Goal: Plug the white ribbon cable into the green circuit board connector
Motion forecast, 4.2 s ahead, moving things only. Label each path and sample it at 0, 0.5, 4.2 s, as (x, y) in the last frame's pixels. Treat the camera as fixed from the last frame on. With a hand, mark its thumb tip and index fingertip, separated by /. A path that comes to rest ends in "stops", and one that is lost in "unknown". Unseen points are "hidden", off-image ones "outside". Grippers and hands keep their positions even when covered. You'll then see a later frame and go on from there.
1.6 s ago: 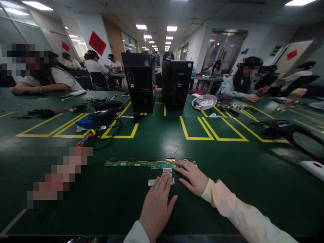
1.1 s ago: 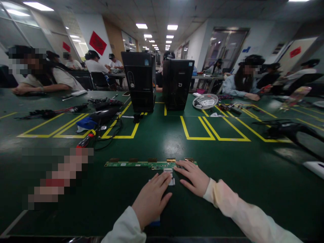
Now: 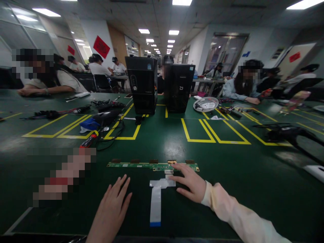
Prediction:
long green circuit board: (153, 165) (152, 166) (269, 155)

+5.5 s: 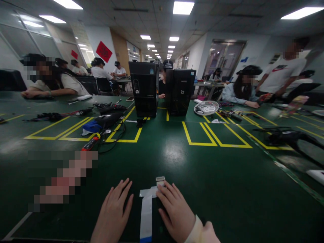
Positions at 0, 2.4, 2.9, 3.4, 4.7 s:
long green circuit board: (273, 159) (261, 155) (246, 156) (233, 158) (159, 166)
right hand: (162, 210)/(154, 194) (279, 173)/(292, 173) unknown

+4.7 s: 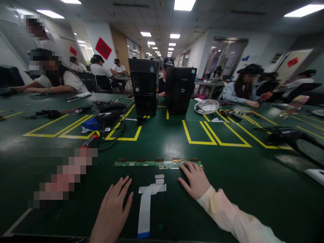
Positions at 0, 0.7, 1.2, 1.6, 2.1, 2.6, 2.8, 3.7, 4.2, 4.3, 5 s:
white ribbon cable: (147, 197) (147, 197) (146, 191) (158, 187) (161, 185) (161, 185) (161, 185) (161, 185) stops
left hand: (132, 195)/(131, 179) (140, 197)/(143, 181) (162, 195)/(163, 182) (178, 197)/(178, 182) (184, 195)/(180, 179) (186, 197)/(181, 179) (186, 196)/(181, 178) (186, 195)/(179, 177) (186, 196)/(179, 178) (185, 196)/(179, 177) (182, 191)/(180, 176)
right hand: (180, 178)/(179, 164) (186, 179)/(180, 168) (183, 181)/(178, 168) stops

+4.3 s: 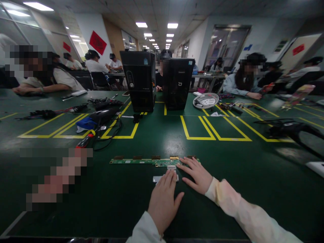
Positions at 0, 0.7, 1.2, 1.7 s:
white ribbon cable: (158, 181) (158, 180) (161, 187) (161, 187)
left hand: (182, 193)/(177, 175) (179, 188)/(177, 173) (150, 189)/(150, 173) (126, 194)/(125, 181)
right hand: (184, 179)/(177, 166) (183, 179)/(177, 166) (183, 178)/(176, 167) (178, 190)/(171, 173)

